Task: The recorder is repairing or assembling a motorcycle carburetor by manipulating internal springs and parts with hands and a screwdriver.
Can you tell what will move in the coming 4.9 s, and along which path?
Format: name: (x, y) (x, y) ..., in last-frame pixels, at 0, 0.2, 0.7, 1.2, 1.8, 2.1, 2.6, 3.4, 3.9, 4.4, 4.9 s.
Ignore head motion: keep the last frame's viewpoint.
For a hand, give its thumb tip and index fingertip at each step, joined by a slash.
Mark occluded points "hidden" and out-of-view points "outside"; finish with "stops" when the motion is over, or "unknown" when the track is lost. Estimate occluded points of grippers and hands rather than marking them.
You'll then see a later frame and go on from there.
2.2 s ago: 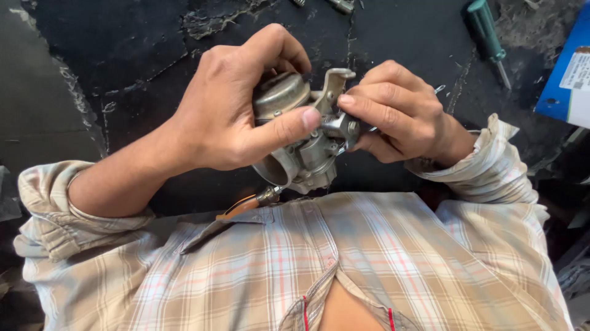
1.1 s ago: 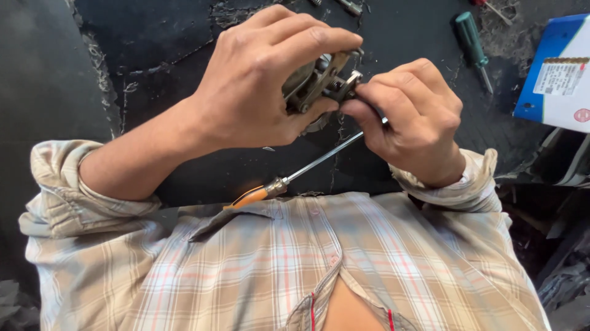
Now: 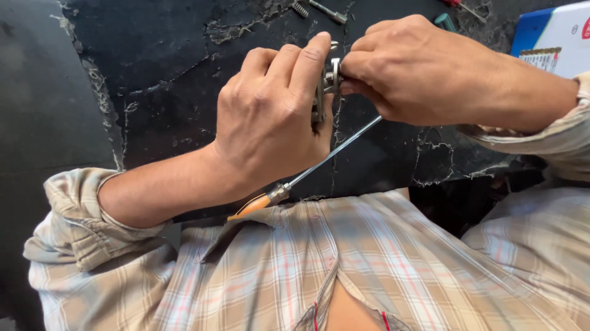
metal carburetor body: (321, 92) (316, 93) (316, 95) (314, 94) (312, 92) (314, 92) (313, 93) (313, 93) (313, 95) (316, 98) (312, 102)
metal throttle pulley: (336, 75) (330, 74) (333, 79) (330, 79) (334, 77) (337, 77) (338, 78) (334, 84) (333, 86) (337, 91) (332, 94)
left hand: (324, 93)/(320, 40) (318, 92)/(317, 36) (319, 93)/(318, 36) (319, 98)/(318, 36) (321, 97)/(322, 37) (322, 97)/(321, 43) (323, 97)/(319, 43) (320, 97)/(324, 40) (316, 99)/(326, 43) (321, 94)/(327, 47) (310, 112)/(331, 42)
right hand: (346, 94)/(359, 82) (364, 89)/(355, 75) (343, 89)/(353, 84) (347, 96)/(344, 74) (336, 86)/(347, 70) (344, 86)/(344, 85) (356, 87)/(346, 90) (351, 89)/(338, 77) (340, 98)/(332, 79) (336, 108)/(332, 64) (329, 104)/(329, 71)

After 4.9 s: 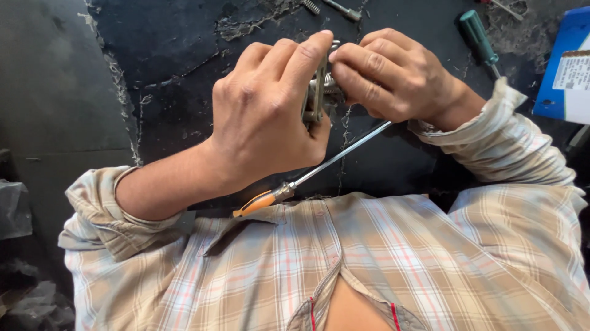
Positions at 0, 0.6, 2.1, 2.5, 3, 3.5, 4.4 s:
metal carburetor body: (314, 95) (311, 94) (312, 107) (312, 111) stops
metal throttle pulley: (337, 86) (329, 84) (341, 103) (344, 91) (345, 92) (343, 105) (345, 103)
left hand: (314, 105)/(330, 32) (305, 103)/(319, 36) (306, 107)/(320, 42) (306, 108)/(318, 53) (303, 110)/(319, 54) (306, 114)/(317, 50) (307, 113)/(314, 47)
right hand: (335, 97)/(333, 62) (347, 76)/(328, 69) (325, 120)/(327, 73) (339, 88)/(330, 96) (346, 83)/(328, 98) (324, 116)/(330, 73) (333, 118)/(330, 71)

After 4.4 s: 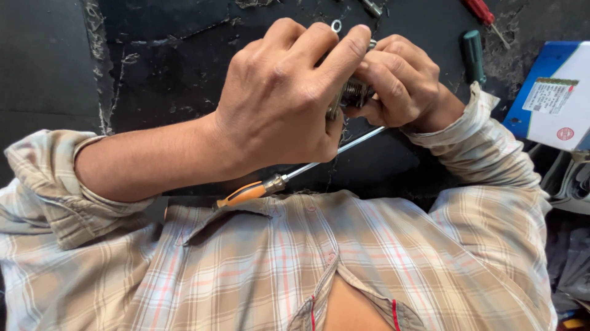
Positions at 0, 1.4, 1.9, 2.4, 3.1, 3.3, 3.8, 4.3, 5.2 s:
metal carburetor body: (343, 97) (353, 107) (318, 95) (321, 94) (315, 98) (307, 98) stops
metal throttle pulley: (367, 93) hidden (348, 115) (350, 102) (346, 117) (341, 120) (342, 120) (360, 113) (369, 119)
left hand: (330, 97)/(366, 28) (350, 141)/(360, 173) (322, 107)/(324, 48) (320, 99)/(319, 49) (315, 112)/(325, 59) (305, 111)/(324, 55) (313, 115)/(333, 56) (322, 113)/(328, 60) (319, 112)/(330, 52)
right hand: (349, 107)/(360, 58) (386, 139)/(379, 158) (338, 135)/(338, 93) (338, 125)/(338, 89) (330, 142)/(348, 88) (332, 145)/(335, 100) (334, 131)/(341, 90) (355, 129)/(361, 88) (353, 145)/(353, 90)

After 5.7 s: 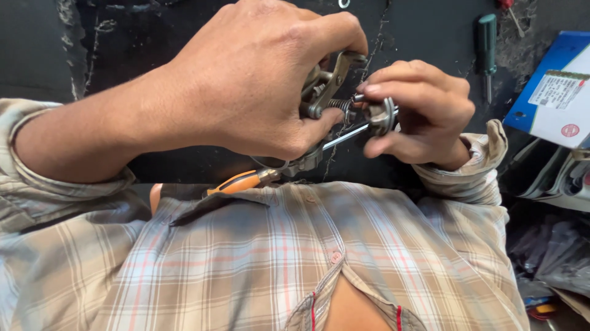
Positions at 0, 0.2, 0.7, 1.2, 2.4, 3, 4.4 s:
metal carburetor body: (319, 99) (319, 100) (314, 96) (319, 95) (331, 97) (338, 100) (336, 94)
metal throttle pulley: (383, 116) (387, 105) (374, 119) (359, 119) (361, 117) (363, 116) (366, 106)
left hand: (333, 111)/(347, 55) (326, 109)/(340, 59) (329, 111)/(339, 51) (330, 115)/(335, 60) (331, 104)/(323, 56) (328, 96)/(326, 62) (327, 92)/(323, 57)
right hand: (366, 153)/(371, 87) (403, 134)/(373, 83) (355, 153)/(374, 96) (341, 146)/(361, 106) (340, 139)/(363, 103) (345, 137)/(368, 102) (376, 113)/(397, 93)

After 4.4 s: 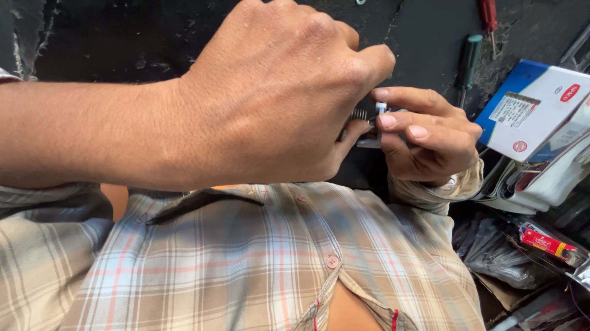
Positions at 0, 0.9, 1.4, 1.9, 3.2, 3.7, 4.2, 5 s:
metal carburetor body: (357, 115) (356, 113) (355, 112) (350, 116) (350, 116) (352, 118) (304, 81) (306, 89)
metal throttle pulley: (376, 127) (376, 122) (370, 128) (368, 130) (370, 127) (367, 129) (346, 130) (343, 137)
left hand: (347, 111)/(349, 75) (357, 115)/(346, 79) (342, 100)/(350, 74) (322, 117)/(354, 70) (313, 110)/(353, 69) (322, 120)/(358, 67) (311, 101)/(357, 50) (320, 106)/(361, 62)
right hand: (382, 133)/(414, 122) (372, 126)/(398, 120) (367, 136)/(380, 115) (364, 133)/(378, 118) (355, 151)/(379, 100) (355, 150)/(380, 99) (323, 163)/(360, 100) (326, 148)/(348, 105)

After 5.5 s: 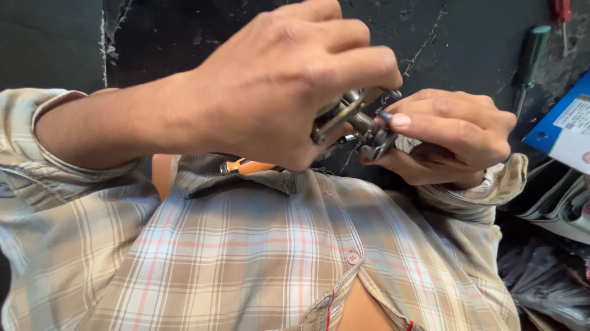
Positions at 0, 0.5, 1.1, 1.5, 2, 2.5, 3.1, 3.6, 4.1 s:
metal carburetor body: (339, 115) (350, 103) (360, 108) (366, 102) (359, 104) hidden hidden hidden hidden
metal throttle pulley: (380, 139) (408, 113) (381, 119) (379, 115) (378, 111) (382, 110) (381, 108) (385, 115) hidden
left hand: (339, 117)/(375, 86) (318, 112)/(353, 59) (313, 101)/(349, 59) (324, 101)/(356, 61) (329, 104)/(351, 57) (328, 103)/(347, 49) (337, 101)/(348, 47) (326, 98)/(347, 55) (339, 89)/(348, 52)
right hand: (359, 152)/(396, 117) (411, 148)/(436, 98) (375, 116)/(383, 113) (365, 137)/(384, 91) (362, 136)/(386, 83) (370, 135)/(390, 76) (371, 133)/(388, 75) (384, 103)/(397, 100) (381, 123)/(386, 106)

